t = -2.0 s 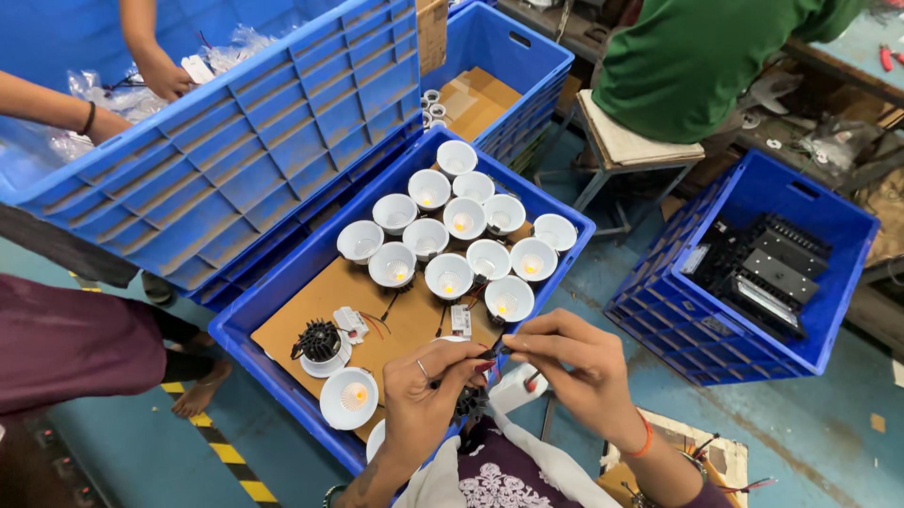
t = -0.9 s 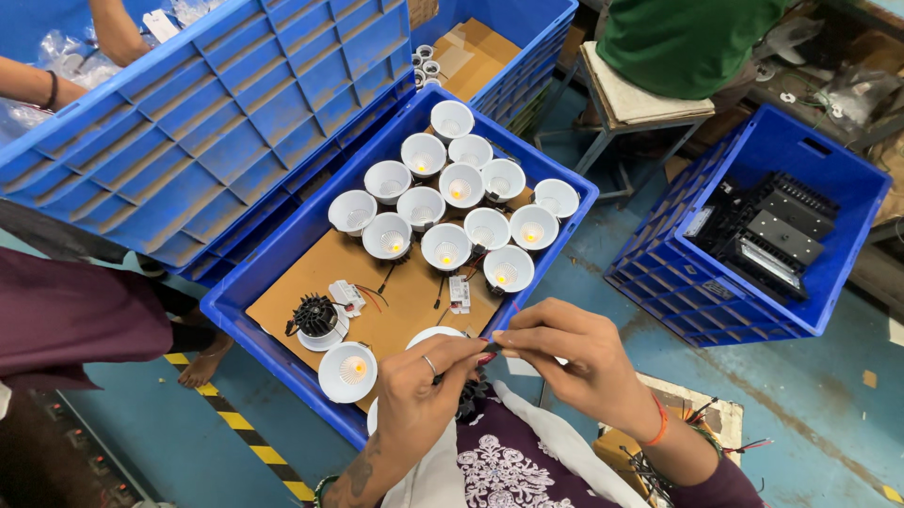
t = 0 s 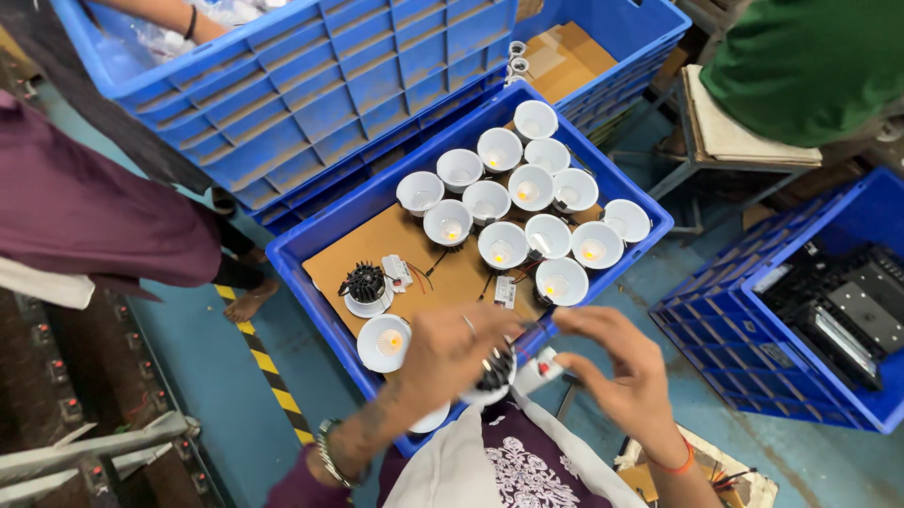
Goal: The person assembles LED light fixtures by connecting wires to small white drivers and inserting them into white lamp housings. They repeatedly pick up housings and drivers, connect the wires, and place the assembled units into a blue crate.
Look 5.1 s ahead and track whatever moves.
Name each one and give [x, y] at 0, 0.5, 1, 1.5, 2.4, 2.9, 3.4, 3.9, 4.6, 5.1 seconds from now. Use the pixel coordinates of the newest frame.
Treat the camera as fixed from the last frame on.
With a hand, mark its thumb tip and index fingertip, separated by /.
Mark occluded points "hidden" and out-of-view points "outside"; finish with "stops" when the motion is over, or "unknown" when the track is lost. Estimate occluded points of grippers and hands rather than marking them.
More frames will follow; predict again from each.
white lamp housing with black heat sink: [487, 374] [372, 244] [338, 256] [332, 260] stops
small white LED driver with wires: [538, 371] [404, 215] [403, 240] [408, 251] stops
white lamp housing with black heat sink: [503, 246] [503, 246] [503, 246] [503, 246] [511, 238] [473, 273] [476, 299] [473, 296] [471, 291] [460, 290]
left hand: [507, 332]/[517, 318] [363, 193]/[362, 186] [327, 226]/[325, 219] [438, 265]/[434, 256] [479, 270]/[489, 252] [453, 273]/[437, 277] [452, 301]/[463, 281] [489, 303]/[494, 295] stops
right hand: [565, 359]/[566, 323] [593, 370]/[593, 346] [627, 382]/[633, 363] [735, 472]/[749, 466] outside [715, 501]/[713, 496] outside outside outside outside

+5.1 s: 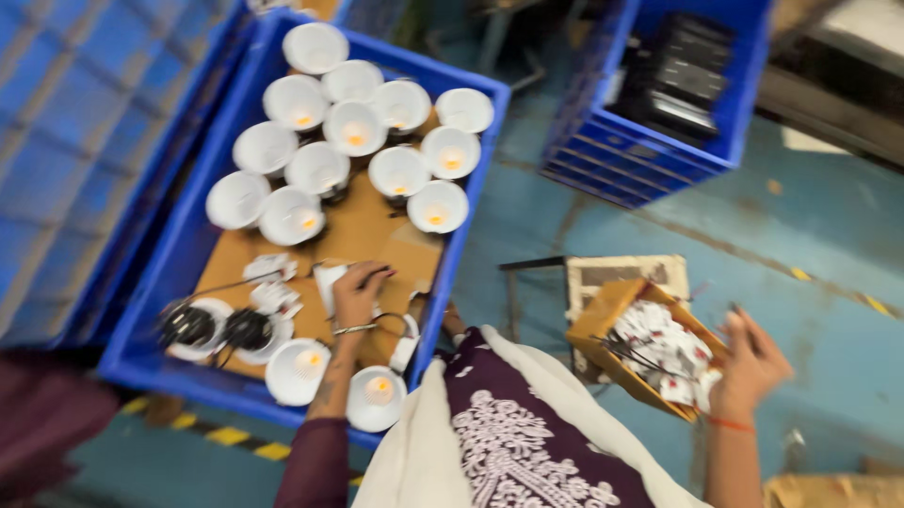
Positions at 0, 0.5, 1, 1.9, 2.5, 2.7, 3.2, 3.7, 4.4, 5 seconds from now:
white lamp housing with black heat sink: [339, 288] [373, 267] [423, 328] [361, 377] [372, 379] [368, 379] [384, 382] [364, 396] [405, 388] [351, 319]
small white LED driver with wires: [706, 388] [579, 274] [493, 287] [472, 347] [472, 355] [475, 355] hidden hidden [443, 326] [351, 281]
left hand: [384, 272]/[384, 264] [357, 267]/[355, 258] [433, 321]/[431, 305] [426, 367]/[426, 349] [422, 371]/[417, 352] [421, 377]/[420, 357] [416, 385]/[413, 365] [420, 404]/[419, 383] [398, 362]/[392, 347] [339, 306]/[336, 297]
right hand: [732, 317]/[739, 310] [615, 270]/[617, 253] [498, 298]/[493, 292] [447, 342]/[447, 344] [451, 355]/[438, 341] [455, 355]/[442, 344] [455, 370]/[445, 359] [455, 373]/[442, 371] [443, 336]/[430, 317] [492, 284]/[485, 275]

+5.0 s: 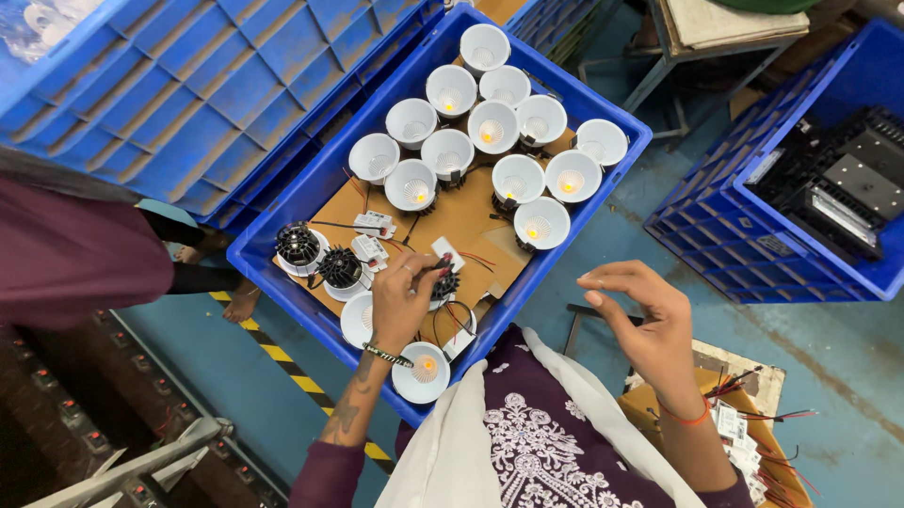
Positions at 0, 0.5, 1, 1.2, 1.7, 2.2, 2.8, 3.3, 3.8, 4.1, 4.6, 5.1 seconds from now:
white lamp housing with black heat sink: [438, 286] [429, 298] [416, 300] stops
small white LED driver with wires: [446, 254] [451, 276] stops
white lamp housing with black heat sink: [411, 185] [411, 185] [411, 185] [411, 177] [457, 240] [467, 315] [463, 374] [505, 392] [500, 368] [510, 356] [509, 356] [508, 367]
small white LED driver with wires: hidden hidden hidden hidden hidden hidden hidden hidden hidden [689, 436] [738, 466] [783, 471]
left hand: [434, 271]/[434, 262] [423, 318]/[420, 303] [429, 232]/[412, 212] [428, 203]/[419, 198] [429, 222]/[434, 233] [446, 278]/[439, 281] [484, 354]/[491, 319] [492, 361]/[499, 348] [480, 343]/[480, 329] [487, 341]/[486, 326] [495, 341]/[493, 327] [526, 371]/[532, 359]
right hand: [590, 297]/[587, 286] [590, 300]/[587, 284] [693, 334]/[700, 324] [694, 350]/[701, 342] [586, 308]/[601, 272] [511, 314]/[508, 304] [487, 342]/[490, 330] [534, 378]/[529, 360] [681, 445]/[682, 437] [690, 440]/[691, 429] [796, 455]/[813, 453] [826, 455]/[837, 451]

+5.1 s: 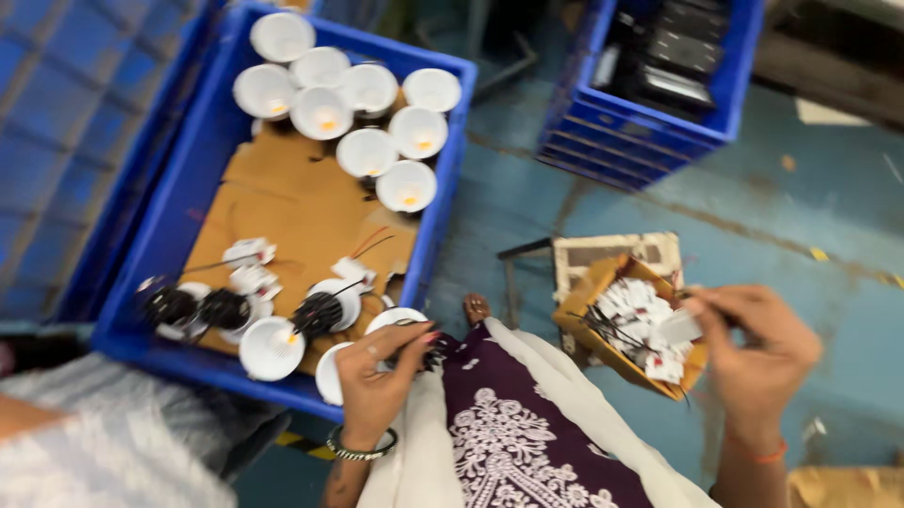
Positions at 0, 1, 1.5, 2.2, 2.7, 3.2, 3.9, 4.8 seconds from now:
white lamp housing with black heat sink: [404, 341] [340, 453] [286, 476] [276, 288] [204, 232] [211, 242] stops
small white LED driver with wires: [679, 327] [369, 382] [373, 420] [319, 265] [198, 191] [212, 205] stops
white lamp housing with black heat sink: [405, 186] [405, 186] [405, 186] [405, 186] [405, 186] [405, 186] [401, 223] [340, 335]
left hand: [424, 338]/[424, 324] [331, 452]/[328, 440] [313, 469]/[305, 465] [234, 257]/[230, 249] [156, 207]/[153, 203] [146, 229]/[113, 223] [392, 226]/[384, 210] [358, 362]/[352, 319]
right hand: [691, 300]/[696, 292] [368, 443]/[345, 436] [358, 440]/[332, 433] [367, 220]/[353, 197] [408, 204]/[396, 189] [437, 202]/[428, 189] [487, 256]/[483, 241] [356, 334]/[352, 321]

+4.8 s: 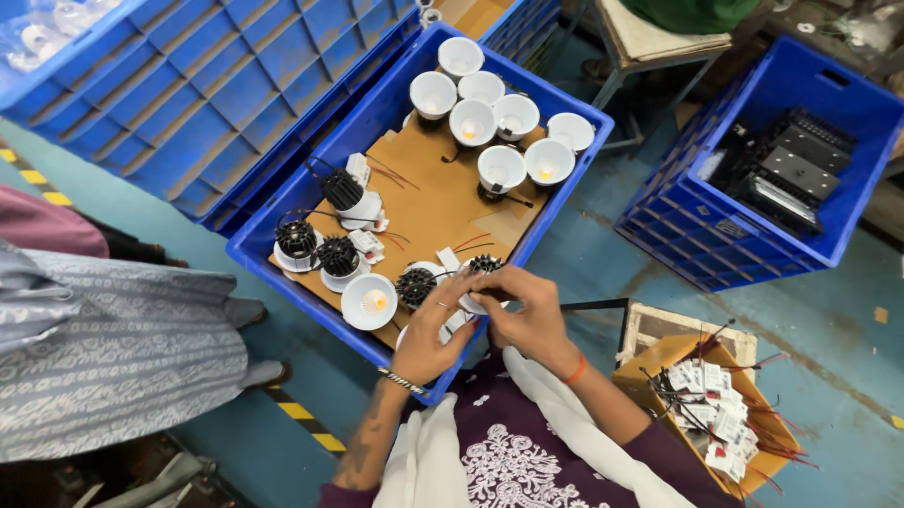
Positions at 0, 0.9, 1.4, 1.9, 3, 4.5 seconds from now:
white lamp housing with black heat sink: [482, 282] [466, 304] [477, 291] [484, 293] [443, 342] [432, 389]
small white LED driver with wires: hidden [681, 358] [677, 360] [732, 380] [523, 344] [509, 361]
left hand: [459, 326]/[469, 285] [415, 286]/[415, 277] [421, 276]/[417, 269] [436, 282]/[433, 277] [488, 367]/[488, 353] [480, 397]/[475, 387]
right hand: [478, 294]/[478, 281] [651, 367]/[649, 366] [639, 366]/[641, 358] [785, 357]/[786, 352] [526, 366]/[518, 345] [517, 386]/[509, 376]

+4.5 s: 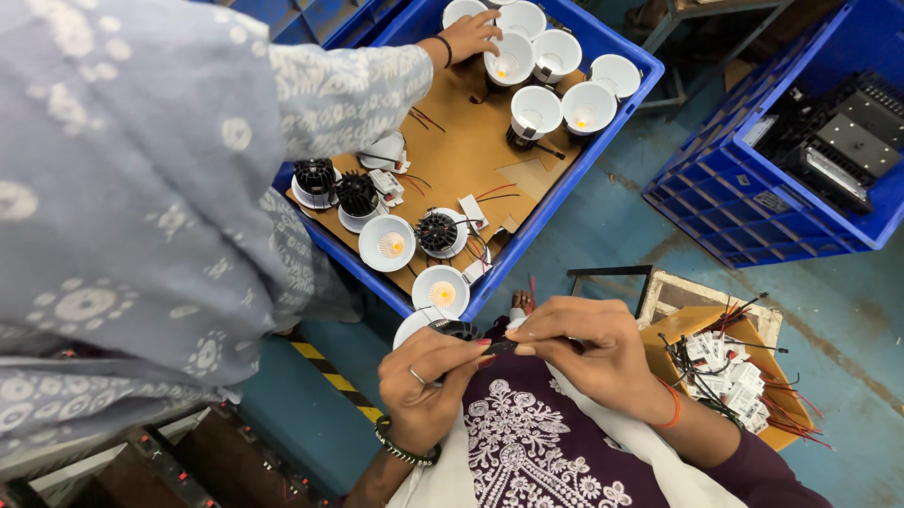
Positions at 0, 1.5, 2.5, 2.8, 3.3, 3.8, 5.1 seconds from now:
white lamp housing with black heat sink: [435, 339] [441, 343] [431, 364] [443, 359] [434, 360] [420, 366] [423, 381]
small white LED driver with wires: [518, 320] [528, 330] [516, 338] [500, 358] [480, 341] [499, 317] [496, 325]
left hand: [483, 354]/[480, 342] [474, 362]/[472, 356] [475, 380]/[468, 374] [460, 368]/[469, 366] [460, 371]/[469, 371] [465, 380]/[471, 378] [436, 377]/[445, 376]
right hand: [524, 347]/[517, 336] [520, 364]/[514, 347] [516, 368]/[511, 359] [507, 360]/[502, 344] [492, 363]/[477, 353] [494, 381]/[482, 371] [492, 353]/[490, 339]

